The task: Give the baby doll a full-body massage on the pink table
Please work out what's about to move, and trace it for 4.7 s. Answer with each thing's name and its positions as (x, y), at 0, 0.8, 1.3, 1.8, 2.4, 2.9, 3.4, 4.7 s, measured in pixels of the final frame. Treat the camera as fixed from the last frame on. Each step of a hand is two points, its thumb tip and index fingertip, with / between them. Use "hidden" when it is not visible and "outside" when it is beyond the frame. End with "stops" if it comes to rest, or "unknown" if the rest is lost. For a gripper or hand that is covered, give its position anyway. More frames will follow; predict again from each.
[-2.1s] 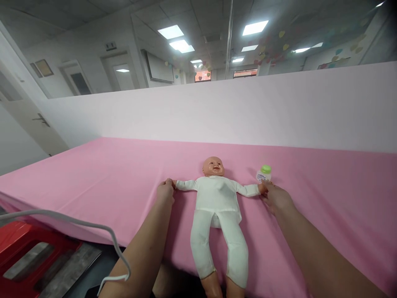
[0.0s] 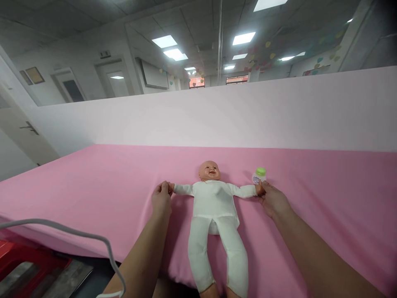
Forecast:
left hand: (168, 183)/(170, 184) (208, 202)/(212, 192) (170, 185)/(171, 188) (179, 181)/(179, 178) (210, 204)/(216, 195) (171, 183)/(172, 183) (170, 186)/(170, 186) (177, 181)/(176, 179)
right hand: (262, 181)/(260, 184) (224, 205)/(215, 198) (256, 182)/(256, 184) (251, 179)/(249, 178) (224, 207)/(213, 200) (258, 180)/(257, 182) unknown

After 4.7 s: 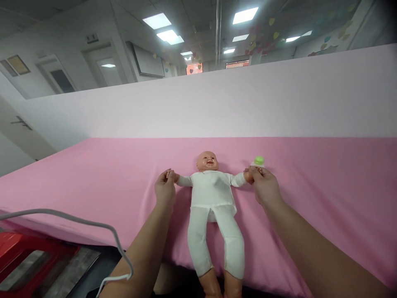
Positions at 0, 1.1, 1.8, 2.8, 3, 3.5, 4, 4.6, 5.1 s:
left hand: (174, 172)/(173, 171) (187, 176)/(185, 172) (195, 182)/(195, 175) (170, 173)/(171, 172) (193, 181)/(192, 174) (206, 192)/(209, 183) (166, 175)/(167, 174) (169, 183)/(165, 178) (172, 188)/(172, 184)
right hand: (251, 167)/(249, 169) (231, 178)/(232, 172) (229, 181)/(227, 174) (247, 169)/(249, 166) (228, 181)/(227, 174) (219, 193)/(209, 188) (251, 169)/(250, 170) (256, 175)/(256, 173) (256, 175)/(256, 172)

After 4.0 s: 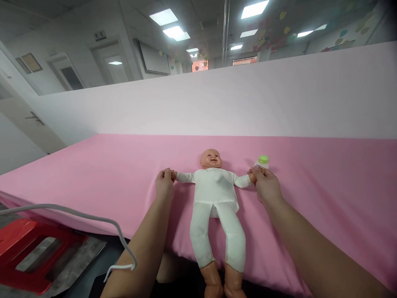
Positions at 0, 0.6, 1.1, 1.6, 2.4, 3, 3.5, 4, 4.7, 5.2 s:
left hand: (170, 170)/(171, 170) (172, 178)/(168, 174) (176, 183)/(175, 180) (193, 275)/(194, 275) outside/(203, 276) (186, 286)/(177, 253) (176, 262)/(172, 237) (191, 224)/(196, 208) (181, 250)/(184, 234) (174, 271)/(180, 257)
right hand: (254, 167)/(254, 168) (260, 173)/(260, 172) (260, 173)/(260, 171) (260, 174)/(260, 172) (259, 173)/(260, 172) (259, 175)/(260, 173) (258, 172)/(260, 170) (223, 186)/(216, 179) (249, 169)/(248, 166) (263, 173)/(264, 173)

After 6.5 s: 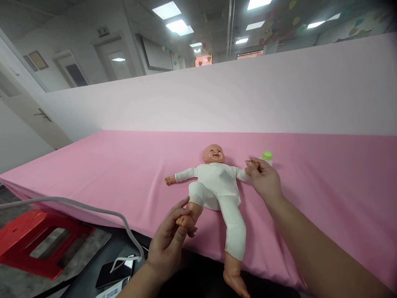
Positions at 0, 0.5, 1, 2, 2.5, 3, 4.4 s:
left hand: (184, 225)/(188, 213) (175, 248)/(178, 234) (182, 236)/(184, 219) (190, 225)/(194, 213) (181, 246)/(185, 234) (185, 236)/(186, 221) (179, 253)/(182, 239)
right hand: (249, 164)/(247, 161) (266, 168)/(267, 170) (249, 165)/(248, 163) (242, 168)/(242, 164) unknown

